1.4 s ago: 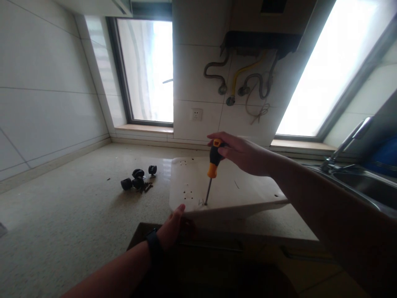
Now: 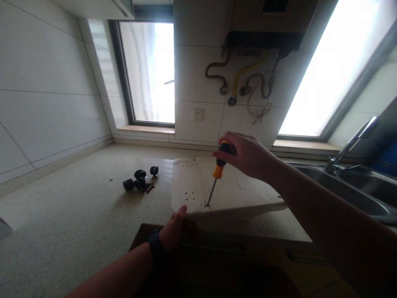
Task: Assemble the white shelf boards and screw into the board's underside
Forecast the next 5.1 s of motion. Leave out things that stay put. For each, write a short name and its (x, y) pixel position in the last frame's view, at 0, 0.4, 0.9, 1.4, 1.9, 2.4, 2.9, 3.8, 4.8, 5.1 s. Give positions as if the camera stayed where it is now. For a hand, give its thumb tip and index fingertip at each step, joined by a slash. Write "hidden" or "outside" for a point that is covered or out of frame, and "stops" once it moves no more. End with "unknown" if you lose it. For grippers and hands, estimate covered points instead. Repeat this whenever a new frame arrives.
right hand: (213, 154)/(218, 147) (210, 156)/(213, 145) (210, 157)/(211, 143) (212, 159)/(212, 144) (218, 153)/(214, 142) (217, 155)/(211, 139) (209, 154)/(206, 145) (207, 153)/(209, 139) (210, 153)/(215, 145) (219, 153)/(210, 142)

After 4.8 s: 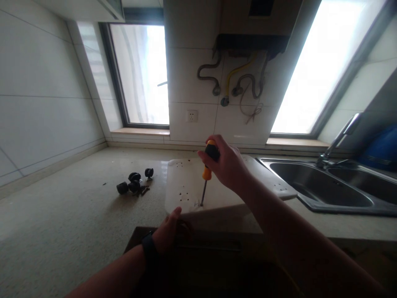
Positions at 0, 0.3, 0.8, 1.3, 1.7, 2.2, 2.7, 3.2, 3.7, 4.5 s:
right hand: (201, 153)/(206, 145) (208, 153)/(199, 142) (205, 153)/(205, 141) (207, 152)/(210, 142) (211, 150)/(214, 143) (219, 154)/(214, 141) (206, 155)/(213, 145) (212, 154)/(208, 139) (213, 151)/(209, 141) (221, 156)/(218, 135)

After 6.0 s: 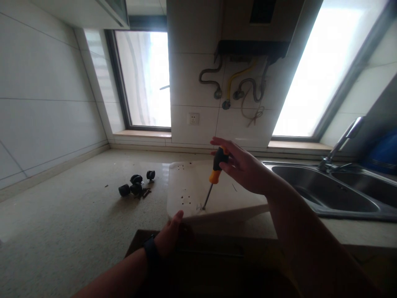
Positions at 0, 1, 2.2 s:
left hand: (183, 208)/(195, 225) (196, 222)/(193, 223) (186, 207)/(192, 215)
right hand: (219, 165)/(212, 141) (220, 164)/(218, 143) (211, 164)/(212, 146)

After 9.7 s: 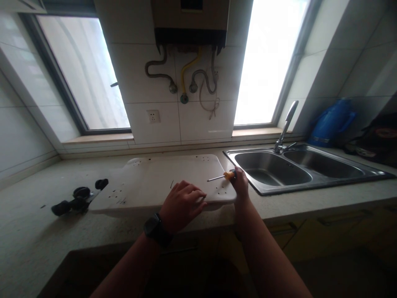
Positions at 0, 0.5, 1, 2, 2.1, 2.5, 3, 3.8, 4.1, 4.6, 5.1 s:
orange and black screwdriver: (228, 175) (228, 176) (229, 175) (219, 163) (218, 163) (208, 164) (206, 162) (200, 165) (202, 165) stops
left hand: (204, 205)/(205, 197) (202, 206)/(204, 197) (182, 212)/(187, 203) (180, 214)/(185, 203) stops
right hand: (238, 166)/(234, 169) (238, 165)/(233, 169) (240, 165)/(240, 166) (225, 150)/(236, 135) (223, 150)/(234, 135) (209, 156)/(217, 134) (199, 150)/(208, 131) (203, 152)/(203, 137) (196, 154)/(197, 135) (198, 149)/(197, 134) (200, 151)/(196, 136)

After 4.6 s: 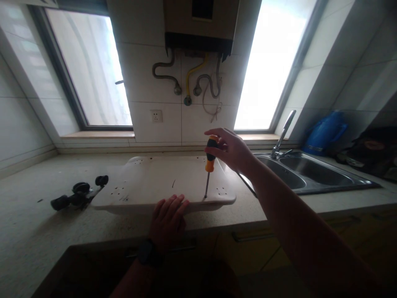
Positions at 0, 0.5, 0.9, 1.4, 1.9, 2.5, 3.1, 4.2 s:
right hand: (206, 151)/(205, 136) (208, 152)/(204, 138) (206, 157)/(203, 140) (206, 156)/(203, 136) (207, 156)/(206, 138) (208, 153)/(204, 136) (211, 148)/(204, 132) (209, 149)/(215, 143)

